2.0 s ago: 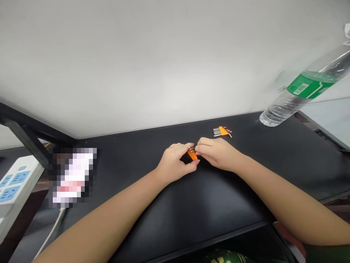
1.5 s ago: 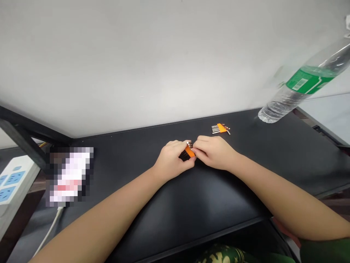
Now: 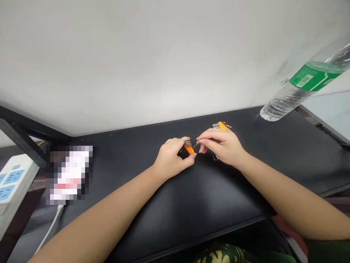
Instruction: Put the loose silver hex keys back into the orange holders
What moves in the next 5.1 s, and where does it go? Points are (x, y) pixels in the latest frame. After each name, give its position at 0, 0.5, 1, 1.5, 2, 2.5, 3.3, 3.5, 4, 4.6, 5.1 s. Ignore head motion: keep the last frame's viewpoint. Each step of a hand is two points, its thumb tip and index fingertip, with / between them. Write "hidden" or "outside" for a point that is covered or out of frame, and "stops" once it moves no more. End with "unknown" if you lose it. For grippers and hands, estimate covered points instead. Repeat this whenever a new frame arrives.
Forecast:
thin silver hex key: (218, 157) (218, 157) (218, 157) (218, 157) (212, 151) (210, 143) (195, 147) (194, 148) (191, 147) (191, 150) hidden
thinnest silver hex key: (210, 163) (210, 163) (210, 163) (210, 163) (210, 163) (210, 163) (210, 163) (210, 163) (210, 163) (210, 163) (205, 154)
right hand: (202, 141)/(198, 143) (203, 143)/(198, 146) (198, 149)/(197, 154) (218, 149)/(218, 152) (223, 156)/(222, 158) (212, 149)/(201, 142) (198, 147)/(196, 148) (197, 147)/(196, 149) (195, 149)/(192, 152) (193, 152)/(200, 158) (212, 165)/(207, 165)

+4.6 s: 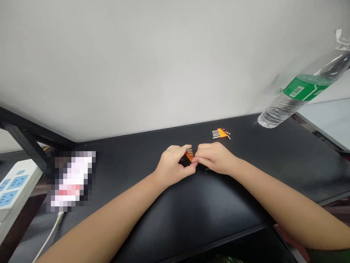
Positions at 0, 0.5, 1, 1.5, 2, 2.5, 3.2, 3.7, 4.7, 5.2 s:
orange hex key holder: (189, 157) (188, 154) (189, 152) (190, 153) (190, 153) (191, 154) (193, 155) (192, 154) (190, 153) (182, 148)
thinnest silver hex key: (209, 169) (205, 160) (200, 151) (197, 152) (198, 153) (195, 155) hidden hidden hidden hidden
left hand: (194, 161)/(193, 153) (192, 158)/(189, 146) (192, 157)/(190, 142) (193, 157)/(191, 143) (193, 158)/(192, 142) (194, 158)/(194, 145) (194, 160)/(198, 148) (195, 160)/(195, 154) (192, 158)/(194, 147) (182, 152)/(184, 145)
right hand: (194, 159)/(201, 164) (212, 171)/(208, 171) (203, 151)/(200, 149) (203, 149)/(201, 154) (205, 148)/(203, 154) (198, 157)/(198, 161) (202, 158)/(203, 163) (201, 156)/(190, 146) (207, 153)/(189, 150) (222, 127)/(223, 124)

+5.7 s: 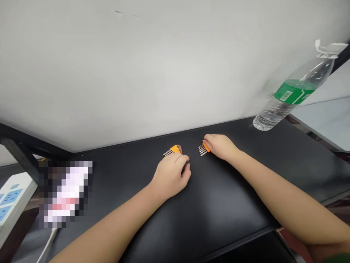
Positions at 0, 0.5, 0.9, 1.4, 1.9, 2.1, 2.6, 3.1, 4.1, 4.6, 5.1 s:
orange hex key holder: (206, 147) (190, 160) (189, 159) (188, 162) (187, 163) (187, 163) (186, 162) (188, 162) (185, 160) (188, 162) (189, 164)
largest silver hex key: hidden hidden hidden hidden (192, 166) (194, 162) (197, 155) (197, 157) (199, 162) stops
large silver hex key: hidden hidden hidden hidden hidden hidden hidden (193, 161) (199, 156) stops
left hand: (186, 165)/(188, 162) (190, 167)/(192, 156) (187, 166)/(189, 155) (187, 167)/(187, 158) (189, 169)/(186, 159) (187, 169)/(185, 163) (187, 167)/(184, 160) (188, 167)/(187, 153) (187, 165)/(184, 151) (188, 167)/(188, 155) (189, 168)/(190, 161)
right hand: (206, 141)/(208, 143) (192, 153)/(191, 157) (189, 153)/(189, 155) (190, 161)/(188, 160) (195, 167)/(183, 159) (201, 163)/(188, 160) (207, 153)/(202, 150) (198, 167)/(191, 161) (210, 158)/(209, 158) (193, 164)/(191, 156) (189, 159)/(192, 164)

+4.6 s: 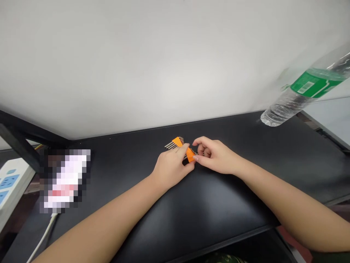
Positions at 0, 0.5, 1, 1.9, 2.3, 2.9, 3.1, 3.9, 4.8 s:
orange hex key holder: (190, 155) (191, 157) (189, 154) (189, 153) (189, 154) (189, 154) (189, 153) (189, 152) (182, 149)
largest silver hex key: (204, 155) (204, 155) (204, 155) (204, 155) (204, 155) (204, 155) (204, 155) (204, 155) (199, 148)
bunch of silver hex keys: hidden (193, 151) (200, 145) (207, 141) (207, 141) (207, 141) (207, 142) (201, 152) (201, 153)
left hand: (190, 160)/(190, 147) (191, 161)/(193, 154) (190, 159)/(186, 154) (190, 159)/(187, 152) (191, 160)/(187, 153) (191, 160)/(188, 151) (191, 159)/(188, 150) (191, 158)/(189, 145) (186, 151)/(182, 155)
right hand: (195, 158)/(194, 149) (192, 151)/(194, 157) (204, 138)/(207, 142) (217, 135)/(213, 136) (214, 140)/(205, 136) (215, 141)/(209, 137) (214, 143)/(211, 141) (210, 159)/(209, 161) (210, 150)/(212, 153)

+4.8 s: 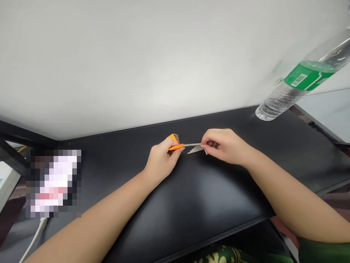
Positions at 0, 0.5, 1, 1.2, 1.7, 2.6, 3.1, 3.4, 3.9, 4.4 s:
orange hex key holder: (176, 147) (181, 152) (187, 153) (187, 153) (183, 151) (181, 150) (182, 151) (182, 152) (185, 154) (182, 150)
largest silver hex key: (192, 145) (194, 147) (194, 155) (193, 156) (190, 156) hidden hidden hidden hidden hidden
large silver hex key: (196, 150) (196, 150) hidden hidden hidden (192, 148) (191, 150) (192, 151) (192, 157) hidden
left hand: (181, 148)/(177, 152) (184, 153)/(183, 154) (188, 157)/(187, 147) (186, 156)/(189, 145) (183, 156)/(185, 142) (181, 154)/(184, 141) (182, 156)/(184, 142) (184, 157)/(185, 143) (187, 159)/(187, 147) (181, 156)/(185, 143)
right hand: (205, 146)/(206, 149) (207, 145)/(200, 150) (191, 158)/(192, 157) (190, 159)/(191, 156) (197, 154)/(190, 154) (202, 149)/(200, 152) (202, 149)/(196, 152) (202, 150)/(195, 152) (197, 157)/(190, 160) (202, 149)/(199, 151)

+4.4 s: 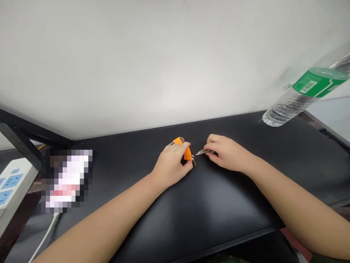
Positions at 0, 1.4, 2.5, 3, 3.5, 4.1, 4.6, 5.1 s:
orange hex key holder: (188, 153) (190, 157) (190, 157) (191, 157) (190, 157) (190, 156) (190, 156) (193, 160)
medium silver hex key: (201, 153) (197, 157) (197, 160) (197, 160) hidden hidden hidden hidden
medium silver hex key: hidden hidden hidden (204, 154) (201, 148) (199, 153) (199, 153) (197, 158)
left hand: (187, 159)/(191, 146) (190, 161)/(193, 148) (192, 162)/(194, 149) (193, 162)/(194, 149) (191, 161)/(194, 149) (191, 161)/(194, 148) (191, 161)/(194, 148) (193, 164)/(196, 153)
right hand: (207, 153)/(205, 155) (205, 156)/(202, 160) (205, 156)/(204, 160) (212, 154)/(211, 155) (209, 150)/(209, 152) (208, 155)/(207, 157) (209, 156)/(205, 157) (203, 159)/(197, 164)

